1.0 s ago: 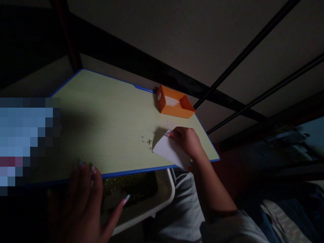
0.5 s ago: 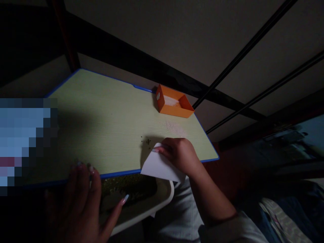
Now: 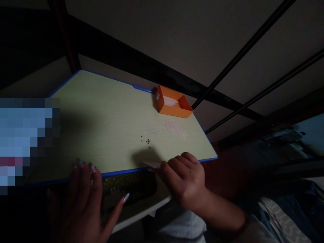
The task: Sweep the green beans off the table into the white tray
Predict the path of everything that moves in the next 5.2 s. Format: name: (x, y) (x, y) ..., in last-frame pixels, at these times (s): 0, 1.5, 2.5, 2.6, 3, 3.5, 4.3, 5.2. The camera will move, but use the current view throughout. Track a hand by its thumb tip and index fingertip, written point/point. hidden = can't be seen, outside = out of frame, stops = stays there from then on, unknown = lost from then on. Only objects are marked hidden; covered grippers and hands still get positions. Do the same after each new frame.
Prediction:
white paper card: (153, 164) (160, 148) (160, 153) (161, 153) (159, 151) (158, 154) (152, 161) (161, 138)
right hand: (159, 167)/(161, 170) (167, 150)/(166, 156) (169, 154)/(168, 158) (169, 154)/(168, 158) (168, 149)/(167, 156) (166, 153)/(166, 159) (157, 167)/(156, 171) (161, 140)/(166, 148)

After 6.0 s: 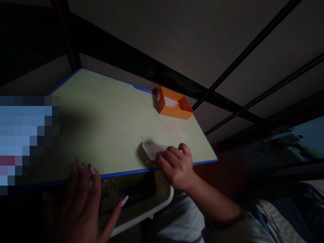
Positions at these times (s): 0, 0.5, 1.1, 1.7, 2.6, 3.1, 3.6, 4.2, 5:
white paper card: (153, 151) (148, 137) (157, 148) (169, 152) (163, 151) (163, 156) (165, 158) (163, 156) (161, 163)
small cluster of green beans: (146, 145) (145, 151) (143, 152) (145, 152) (143, 153) (142, 155) (142, 156) (141, 156) (140, 154)
right hand: (154, 157)/(157, 161) (148, 137)/(157, 144) (157, 154)/(162, 156) (169, 137)/(175, 143) (162, 135)/(168, 140) (161, 140)/(168, 144) (162, 141)/(169, 146) (160, 139)/(168, 145) (156, 147)/(164, 151)

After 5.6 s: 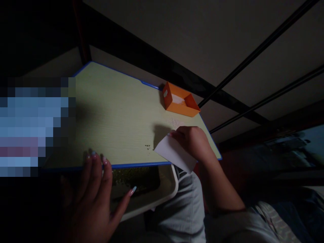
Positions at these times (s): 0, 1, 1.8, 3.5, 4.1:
white paper card: (174, 153) (169, 155) (168, 156) (177, 137) (167, 145)
right hand: (172, 133)/(178, 141) (164, 138)/(171, 145) (165, 135)/(173, 143) (178, 117)/(182, 127) (161, 127)/(168, 134)

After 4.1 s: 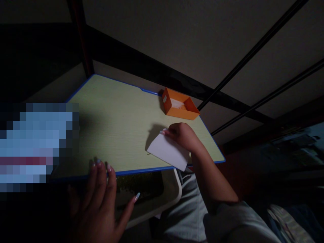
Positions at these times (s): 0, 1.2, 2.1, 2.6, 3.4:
white paper card: (169, 150) (169, 152) (170, 151) (175, 141) (152, 155)
small cluster of green beans: (148, 153) (149, 155) (147, 152) (147, 152) (144, 168)
right hand: (162, 132)/(170, 138) (163, 133)/(170, 141) (166, 132)/(172, 140) (174, 122)/(179, 131) (140, 141)/(145, 142)

